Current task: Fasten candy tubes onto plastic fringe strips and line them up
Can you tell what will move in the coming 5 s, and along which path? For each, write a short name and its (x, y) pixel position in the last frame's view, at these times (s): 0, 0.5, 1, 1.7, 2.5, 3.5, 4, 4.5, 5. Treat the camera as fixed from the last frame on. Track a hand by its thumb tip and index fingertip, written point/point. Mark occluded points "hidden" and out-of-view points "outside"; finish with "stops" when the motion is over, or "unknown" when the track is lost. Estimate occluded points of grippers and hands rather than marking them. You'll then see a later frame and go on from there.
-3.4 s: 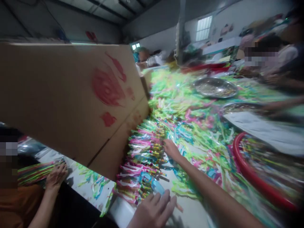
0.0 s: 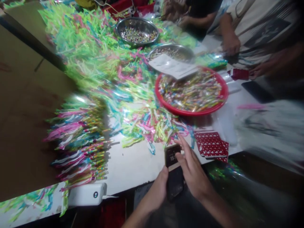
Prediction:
black smartphone: (174, 171) (172, 165) (172, 164) (172, 166) (170, 163) (170, 158) stops
left hand: (165, 163)/(178, 161) (160, 154)/(167, 149) (159, 156)/(166, 151) (160, 157)/(168, 151) (158, 151)/(167, 148) (157, 146)/(166, 145) stops
right hand: (178, 153)/(179, 136) (180, 154)/(176, 146) (174, 159)/(175, 145) (177, 152)/(175, 148) (181, 151)/(180, 161) (179, 160)/(176, 139) (179, 161)/(176, 140) (175, 161)/(174, 141) (175, 160)/(174, 141)

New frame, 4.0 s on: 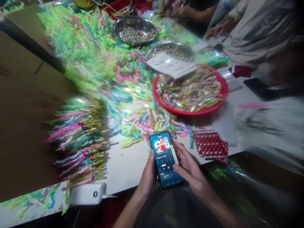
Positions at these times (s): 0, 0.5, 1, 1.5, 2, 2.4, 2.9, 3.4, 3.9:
black smartphone: (167, 160) (164, 159) (165, 160) (165, 161) (164, 160) (160, 160) (137, 158) (139, 158) (173, 141)
left hand: (153, 148)/(165, 147) (152, 149)/(163, 147) (153, 149)/(163, 147) (153, 149)/(163, 146) (152, 149)/(163, 147) (147, 150)/(159, 147) (125, 154)/(136, 147) (124, 151)/(139, 146) (156, 130)/(167, 128)
right hand: (175, 162)/(173, 141) (171, 162)/(171, 142) (171, 162)/(171, 142) (173, 162)/(171, 142) (171, 162)/(170, 142) (165, 161)/(165, 142) (140, 160)/(143, 142) (145, 158)/(146, 143) (191, 147)/(186, 134)

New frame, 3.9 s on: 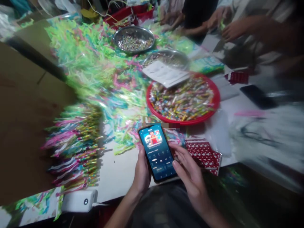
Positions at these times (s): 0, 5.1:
black smartphone: (158, 153) (205, 122)
left hand: (141, 142)/(155, 138) (159, 148)/(163, 139)
right hand: (174, 160)/(171, 146) (169, 117)/(168, 120)

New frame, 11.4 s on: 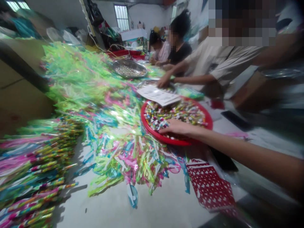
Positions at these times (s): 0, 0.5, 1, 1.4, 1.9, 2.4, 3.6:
bunch of candy tubes: hidden (171, 123) (161, 204) (162, 212) (167, 219) (169, 212) outside
blue plastic fringe strip: (133, 194) (133, 194) (133, 194) (133, 194) (129, 196) (136, 216) outside
yellow candy tube: hidden hidden (146, 215) outside hidden hidden outside
right hand: (158, 131)/(166, 132) (161, 130)/(166, 128) (150, 206)/(140, 204) (152, 215)/(143, 200) (154, 223)/(156, 227) (155, 216)/(159, 222) outside

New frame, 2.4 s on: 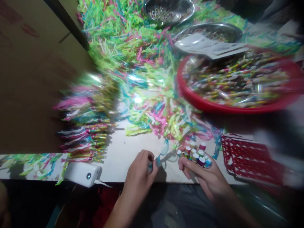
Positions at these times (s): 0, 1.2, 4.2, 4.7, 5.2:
bunch of candy tubes: (196, 158) (199, 177) hidden hidden (176, 165)
blue plastic fringe strip: (161, 155) (138, 169) hidden hidden hidden
left hand: (153, 161)/(154, 161) (166, 171)/(152, 167) (118, 124)/(119, 120) (110, 126)/(113, 115) (133, 135)/(132, 125)
right hand: (182, 157)/(183, 162) (178, 166)/(178, 163) unknown

